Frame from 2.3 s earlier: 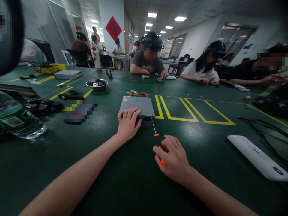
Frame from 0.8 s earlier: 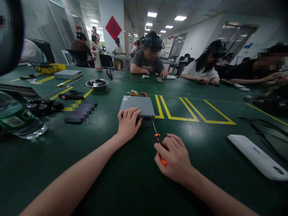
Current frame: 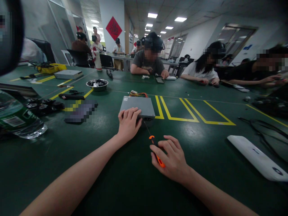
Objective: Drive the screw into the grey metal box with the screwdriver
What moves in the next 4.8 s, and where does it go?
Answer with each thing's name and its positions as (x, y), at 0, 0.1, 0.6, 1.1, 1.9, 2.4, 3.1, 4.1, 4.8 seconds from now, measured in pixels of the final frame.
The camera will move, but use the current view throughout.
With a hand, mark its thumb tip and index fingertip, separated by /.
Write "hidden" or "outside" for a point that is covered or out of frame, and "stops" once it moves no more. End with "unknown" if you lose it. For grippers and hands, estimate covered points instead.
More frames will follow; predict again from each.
orange and black screwdriver: (154, 143) (154, 143) (152, 142) (151, 142) (150, 140) (150, 140) (150, 140) (156, 136) (152, 139)
left hand: (140, 119)/(141, 112) (140, 119)/(142, 112) (140, 119)/(141, 111) (140, 119)/(142, 111) (140, 119)/(141, 111) (140, 119)/(142, 112) (140, 119)/(141, 112) (138, 119)/(141, 116) (135, 117)/(138, 118)
right hand: (154, 153)/(151, 148) (154, 152)/(150, 147) (151, 150)/(148, 145) (148, 151)/(147, 145) (151, 156)/(145, 153) (150, 154)/(147, 152) (152, 155)/(147, 153) (157, 148)/(155, 142) (156, 152)/(148, 149)

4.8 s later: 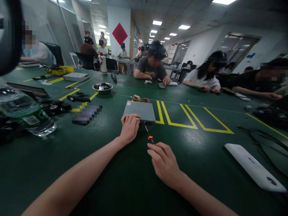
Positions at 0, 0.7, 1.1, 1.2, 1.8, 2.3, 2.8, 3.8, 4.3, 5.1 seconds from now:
left hand: (137, 121)/(140, 122) (140, 123)/(143, 114) stops
right hand: (155, 155)/(148, 151) (155, 153)/(151, 150) (151, 152)/(148, 147) (150, 153)/(146, 150) (148, 157)/(146, 152) (151, 155)/(148, 151) (151, 154)/(148, 150) (148, 154)/(147, 147) (150, 153)/(148, 145) (147, 154)/(146, 145)

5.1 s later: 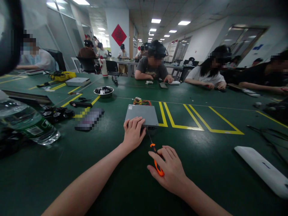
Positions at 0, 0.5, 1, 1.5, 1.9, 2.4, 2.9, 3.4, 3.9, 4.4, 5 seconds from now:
orange and black screwdriver: (155, 151) (155, 152) (156, 152) (156, 152) (156, 152) (156, 152) (157, 151) (156, 152) (168, 157) (168, 153) (169, 151)
right hand: (152, 163)/(150, 152) (153, 163)/(151, 154) (154, 161)/(151, 154) (156, 161)/(152, 156) (156, 161)/(152, 155) (156, 161)/(152, 157) (155, 161)/(152, 153) (154, 161)/(150, 154) (166, 166)/(163, 162) (167, 163)/(163, 159) (170, 160)/(165, 156)

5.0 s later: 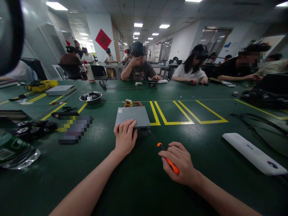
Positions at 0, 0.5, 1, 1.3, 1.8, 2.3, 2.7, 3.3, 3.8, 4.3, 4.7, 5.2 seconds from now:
orange and black screwdriver: (163, 150) (162, 151) (159, 152) (161, 151) (161, 152) (162, 150) (161, 154) (172, 173) (167, 165) (164, 162) stops
grey metal power supply box: (133, 119) (133, 118) (133, 118) (133, 119) (133, 119) (132, 119) (133, 120) (135, 129) (137, 127) (135, 124) stops
left hand: (135, 130)/(136, 122) (135, 131)/(137, 122) (135, 130)/(136, 122) (135, 131)/(136, 122) (136, 131)/(137, 122) (136, 131)/(137, 122) (125, 123)/(117, 115) (123, 133)/(116, 122) (145, 143)/(145, 130) (141, 136)/(143, 129) (141, 136)/(142, 129) (141, 135)/(140, 128)
right hand: (164, 159)/(159, 156) (162, 160)/(158, 156) (161, 163)/(156, 157) (162, 162)/(158, 157) (162, 162)/(159, 157) (165, 159)/(162, 154) (159, 161)/(156, 150) (172, 180)/(172, 169) (168, 176)/(164, 170) (159, 174)/(160, 164) (163, 174)/(161, 166) (162, 177)/(159, 167)

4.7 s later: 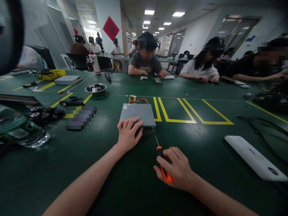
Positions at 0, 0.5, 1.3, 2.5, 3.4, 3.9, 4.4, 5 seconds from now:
orange and black screwdriver: (161, 155) (160, 155) (161, 155) (161, 156) (153, 154) (150, 154) (148, 154) (147, 153)
right hand: (158, 166)/(157, 159) (157, 169)/(155, 159) (161, 165)/(158, 161) (158, 165)/(155, 161) (154, 164)/(149, 159) (150, 169)/(146, 167) (146, 173)/(143, 172) (146, 174)/(142, 174)

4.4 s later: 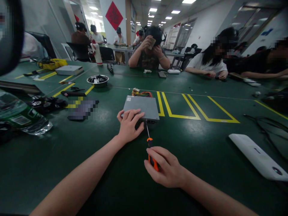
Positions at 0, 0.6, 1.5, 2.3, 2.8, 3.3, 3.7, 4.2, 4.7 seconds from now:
right hand: (148, 165)/(146, 164) (148, 166)/(145, 166) (149, 165)/(145, 164) (151, 163)/(148, 163) (152, 161)/(149, 160) (154, 160)/(150, 162) (154, 160)/(150, 162) (158, 160)/(152, 159) (156, 157)/(151, 159)

